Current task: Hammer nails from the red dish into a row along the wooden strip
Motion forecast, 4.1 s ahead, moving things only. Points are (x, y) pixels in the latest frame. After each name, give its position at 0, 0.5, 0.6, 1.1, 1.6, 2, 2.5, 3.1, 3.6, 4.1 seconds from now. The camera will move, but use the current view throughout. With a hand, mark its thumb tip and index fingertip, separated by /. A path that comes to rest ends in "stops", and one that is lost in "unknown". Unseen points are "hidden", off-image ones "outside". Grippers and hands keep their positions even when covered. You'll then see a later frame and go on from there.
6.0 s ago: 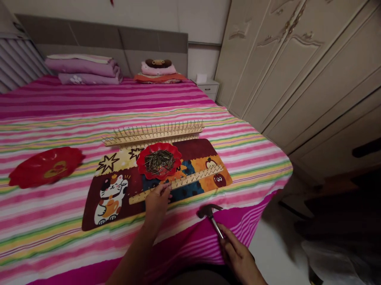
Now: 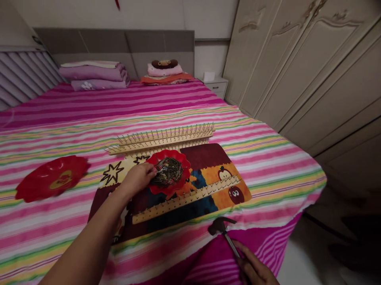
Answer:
claw hammer: hidden (232, 249) (231, 249) (232, 253) (233, 255) (234, 259) (236, 259) (235, 266) (197, 238) (202, 242)
small metal nail: hidden (157, 181) (157, 182) (153, 185) (143, 187) (158, 224) (171, 214) (171, 209) stops
left hand: (156, 173)/(155, 177) (158, 183)/(156, 184) (158, 183)/(156, 185) (155, 187)/(152, 186) (143, 193)/(143, 183) (156, 234)/(157, 221) (171, 217)/(171, 211) (172, 215)/(173, 208) stops

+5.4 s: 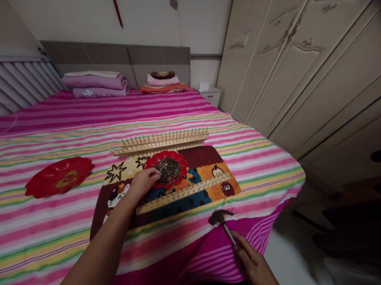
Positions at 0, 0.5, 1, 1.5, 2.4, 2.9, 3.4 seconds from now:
claw hammer: hidden hidden hidden (192, 212) (225, 237) (226, 235) (227, 234)
small metal nail: (161, 174) (159, 202) (167, 198) (166, 199) hidden hidden hidden
left hand: (159, 175)/(160, 176) (158, 204)/(158, 204) (166, 201)/(168, 199) (164, 202)/(167, 201) (150, 193)/(152, 191) (164, 164)/(161, 166) (162, 166)/(163, 169)

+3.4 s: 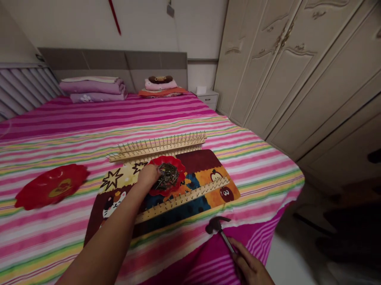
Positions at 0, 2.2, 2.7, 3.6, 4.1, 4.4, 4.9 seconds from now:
small metal nail: hidden hidden hidden (145, 184) (151, 218) (156, 213) (157, 210)
left hand: (159, 172)/(160, 175) (147, 181)/(153, 176) (151, 176)/(154, 175) (145, 185)/(144, 184) (151, 220)/(149, 219) (155, 214)/(154, 212) (156, 212)/(156, 211)

